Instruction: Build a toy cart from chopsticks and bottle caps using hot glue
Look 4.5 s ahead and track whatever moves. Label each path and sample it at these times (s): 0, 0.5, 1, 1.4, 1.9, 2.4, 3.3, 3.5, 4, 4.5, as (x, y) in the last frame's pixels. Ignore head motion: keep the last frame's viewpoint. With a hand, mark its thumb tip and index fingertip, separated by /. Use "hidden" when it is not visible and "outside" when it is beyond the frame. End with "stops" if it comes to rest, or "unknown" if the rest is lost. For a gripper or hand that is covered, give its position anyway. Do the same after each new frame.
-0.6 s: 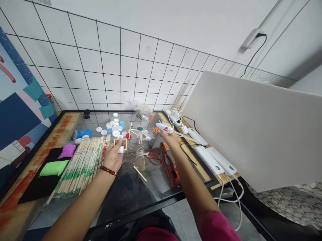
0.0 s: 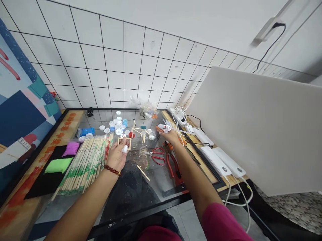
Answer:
chopstick frame with white bottle-cap wheel: (125, 145) (129, 147) (134, 150) (134, 151) (136, 152) stops
left hand: (127, 138)/(125, 138) (134, 141)/(132, 142) (141, 146)/(138, 148) (141, 146)/(137, 149) (143, 149)/(139, 152) (144, 150)/(141, 150) (143, 148)/(140, 148) (143, 147)/(140, 149) (144, 149)/(142, 150) (144, 150)/(141, 150)
right hand: (160, 133)/(162, 130) (165, 141)/(169, 138) (142, 142)/(140, 142) (141, 141)/(140, 141) (140, 146)/(139, 146) stops

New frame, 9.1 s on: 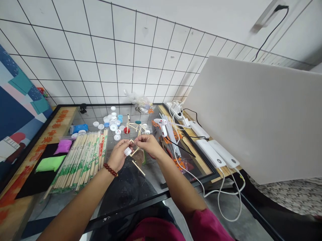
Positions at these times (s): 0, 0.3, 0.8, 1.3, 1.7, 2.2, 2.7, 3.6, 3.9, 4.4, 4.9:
chopstick frame with white bottle-cap wheel: (130, 149) (130, 149) (131, 149) (131, 148) (131, 148) (131, 148) (131, 148) (131, 147) (128, 147) (127, 148) (129, 140)
left hand: (133, 142)/(132, 143) (133, 142)/(131, 144) (133, 142)/(132, 144) (132, 141)/(132, 144) (133, 141)/(132, 144) (133, 142)/(131, 145) (133, 142)/(131, 145) (132, 141)/(131, 144) (130, 142)/(131, 143) (128, 141)/(132, 141) (121, 136)/(132, 138)

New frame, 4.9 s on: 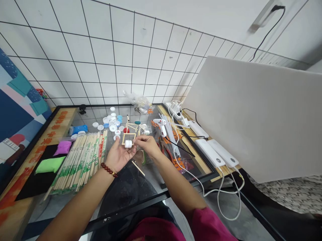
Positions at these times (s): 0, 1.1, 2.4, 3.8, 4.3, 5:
chopstick frame with white bottle-cap wheel: (129, 141) (134, 144) (133, 145) (136, 148) stops
left hand: (120, 136)/(131, 138) (136, 144)/(134, 142) (135, 143)/(134, 142) (134, 142)/(135, 147) stops
right hand: (133, 141)/(134, 142) (137, 139)/(138, 141) (146, 131)/(142, 131) (141, 146)/(140, 144) stops

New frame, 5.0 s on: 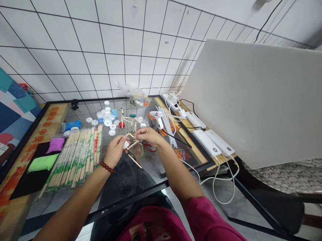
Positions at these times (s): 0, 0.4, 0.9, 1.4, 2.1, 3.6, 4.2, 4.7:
left hand: (127, 136)/(129, 140) (126, 136)/(129, 140) (126, 136)/(129, 140) (127, 136)/(129, 140) (134, 143)/(126, 133) (134, 145)/(129, 137) (134, 143)/(128, 136) (126, 133)/(125, 137)

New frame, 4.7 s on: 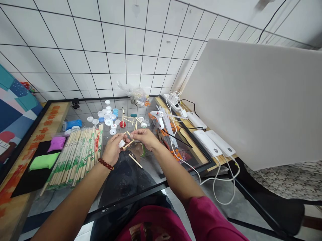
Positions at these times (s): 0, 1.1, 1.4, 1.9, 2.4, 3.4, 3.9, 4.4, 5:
chopstick frame with white bottle-cap wheel: (125, 141) (125, 141) (125, 141) (125, 141) (125, 141) (124, 138) (124, 138) (123, 138) (121, 136)
left hand: (126, 133)/(126, 137) (127, 133)/(126, 139) (127, 133)/(126, 139) (127, 133)/(126, 139) (126, 133)/(125, 138) (132, 142)/(125, 139) (132, 142)/(125, 139) (132, 141)/(125, 139) (129, 138)/(121, 137)
right hand: (129, 137)/(130, 136) (128, 139)/(130, 136) (128, 138)/(129, 137) (128, 137)/(129, 136) (129, 136)/(130, 136) (130, 136)/(131, 136) (128, 137)/(130, 136) (129, 136)/(131, 137) (132, 130)/(132, 132)

